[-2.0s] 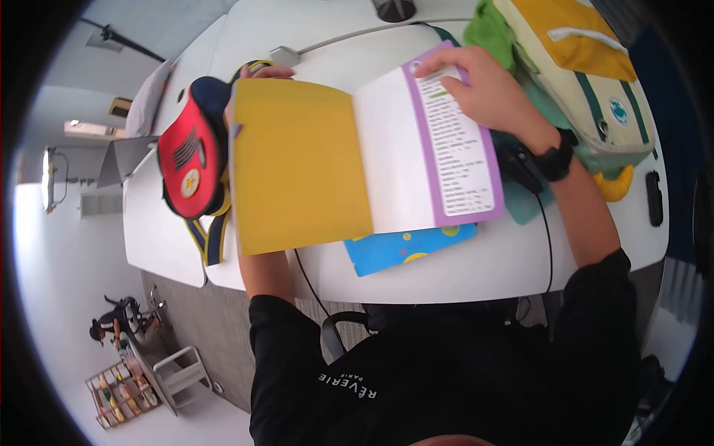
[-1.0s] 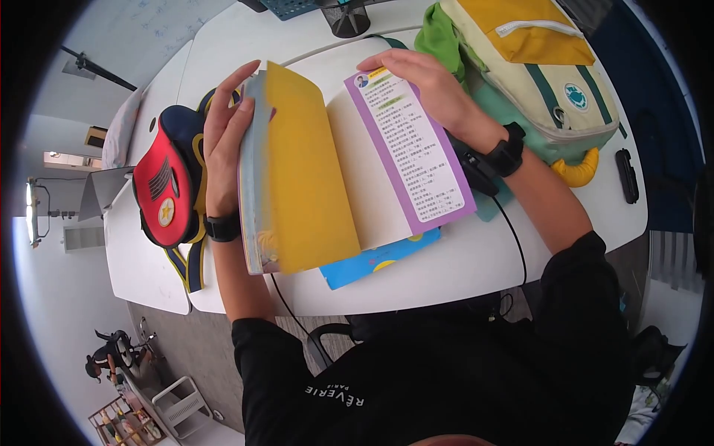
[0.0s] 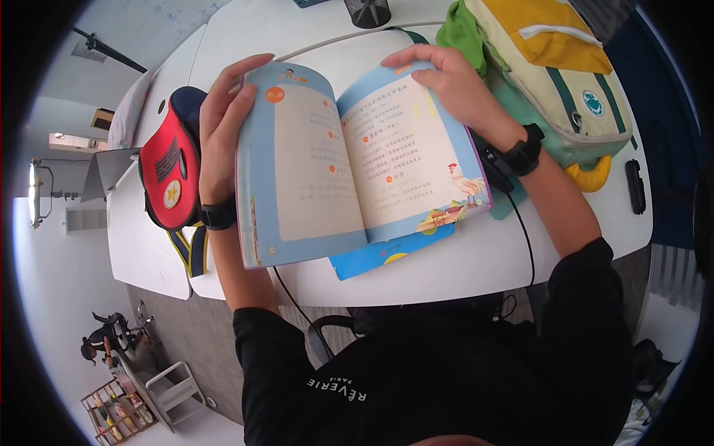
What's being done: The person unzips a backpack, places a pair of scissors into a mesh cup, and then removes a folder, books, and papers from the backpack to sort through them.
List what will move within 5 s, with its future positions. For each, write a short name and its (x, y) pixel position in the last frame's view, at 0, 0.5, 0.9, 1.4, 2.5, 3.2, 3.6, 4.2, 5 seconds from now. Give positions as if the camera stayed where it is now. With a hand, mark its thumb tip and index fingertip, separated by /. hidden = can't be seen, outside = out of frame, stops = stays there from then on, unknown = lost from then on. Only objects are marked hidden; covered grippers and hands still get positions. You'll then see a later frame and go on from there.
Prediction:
right hand: (415, 78)/(388, 64) (418, 62)/(388, 59) (414, 59)/(387, 61) (415, 58)/(386, 56) (410, 66)/(391, 51) (409, 63)/(387, 65) (417, 52)/(390, 40) (422, 47)/(389, 52) (412, 75)/(385, 63)

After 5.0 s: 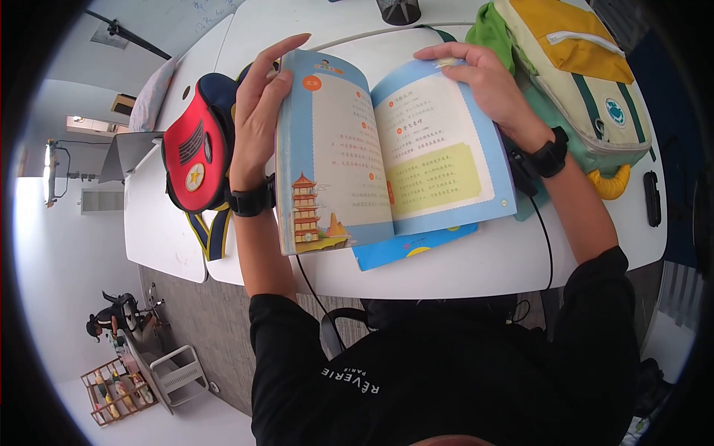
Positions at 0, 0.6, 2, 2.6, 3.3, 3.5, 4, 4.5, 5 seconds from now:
right hand: (445, 73)/(418, 59) (443, 67)/(419, 56) (444, 66)/(419, 55) (454, 47)/(421, 45) (446, 70)/(420, 52) (445, 63)/(420, 46) (450, 55)/(422, 47) (446, 66)/(423, 40) (449, 70)/(423, 35)

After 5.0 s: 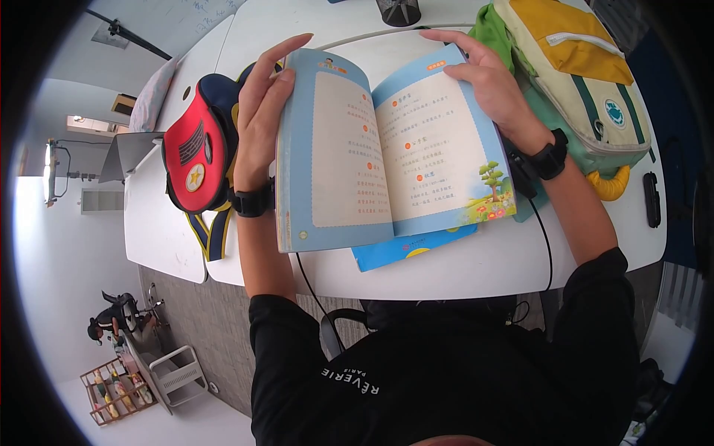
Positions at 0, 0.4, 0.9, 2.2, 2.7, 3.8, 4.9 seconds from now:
right hand: (448, 71)/(423, 36) (448, 70)/(421, 47) (455, 49)/(426, 41) (447, 61)/(423, 41) (448, 60)/(424, 42) (456, 45)/(424, 39) (455, 45)/(423, 40)

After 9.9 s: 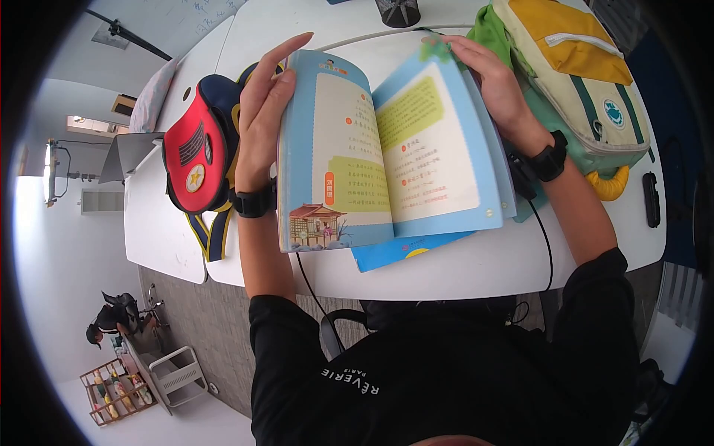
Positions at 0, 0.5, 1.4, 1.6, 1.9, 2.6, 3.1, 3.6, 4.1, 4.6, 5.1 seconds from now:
right hand: (458, 44)/(425, 41) (457, 45)/(425, 42) (456, 44)/(428, 45) (461, 55)/(430, 37) (456, 44)/(426, 29) (455, 47)/(426, 40) (449, 71)/(424, 43) (455, 51)/(426, 46) (446, 71)/(421, 43) (445, 65)/(421, 52) (445, 65)/(421, 50)

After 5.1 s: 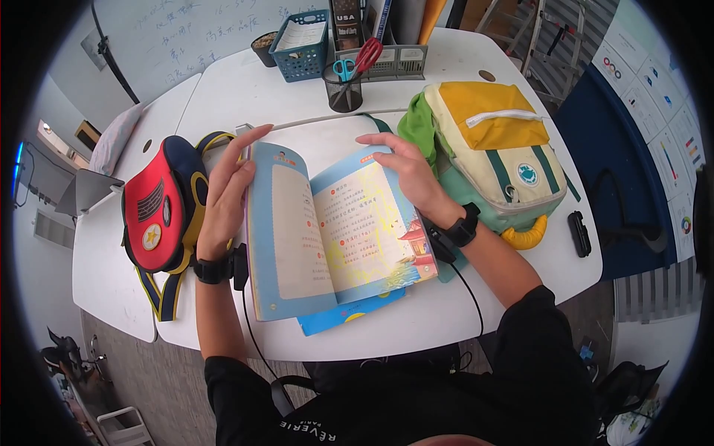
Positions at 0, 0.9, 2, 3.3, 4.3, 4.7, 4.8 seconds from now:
left hand: (249, 167)/(267, 131) (253, 162)/(267, 128) (255, 164)/(258, 119) stops
right hand: (376, 156)/(358, 142) (376, 156)/(360, 145) (382, 148)/(362, 142) (382, 149)/(359, 141) (385, 142)/(359, 138) stops

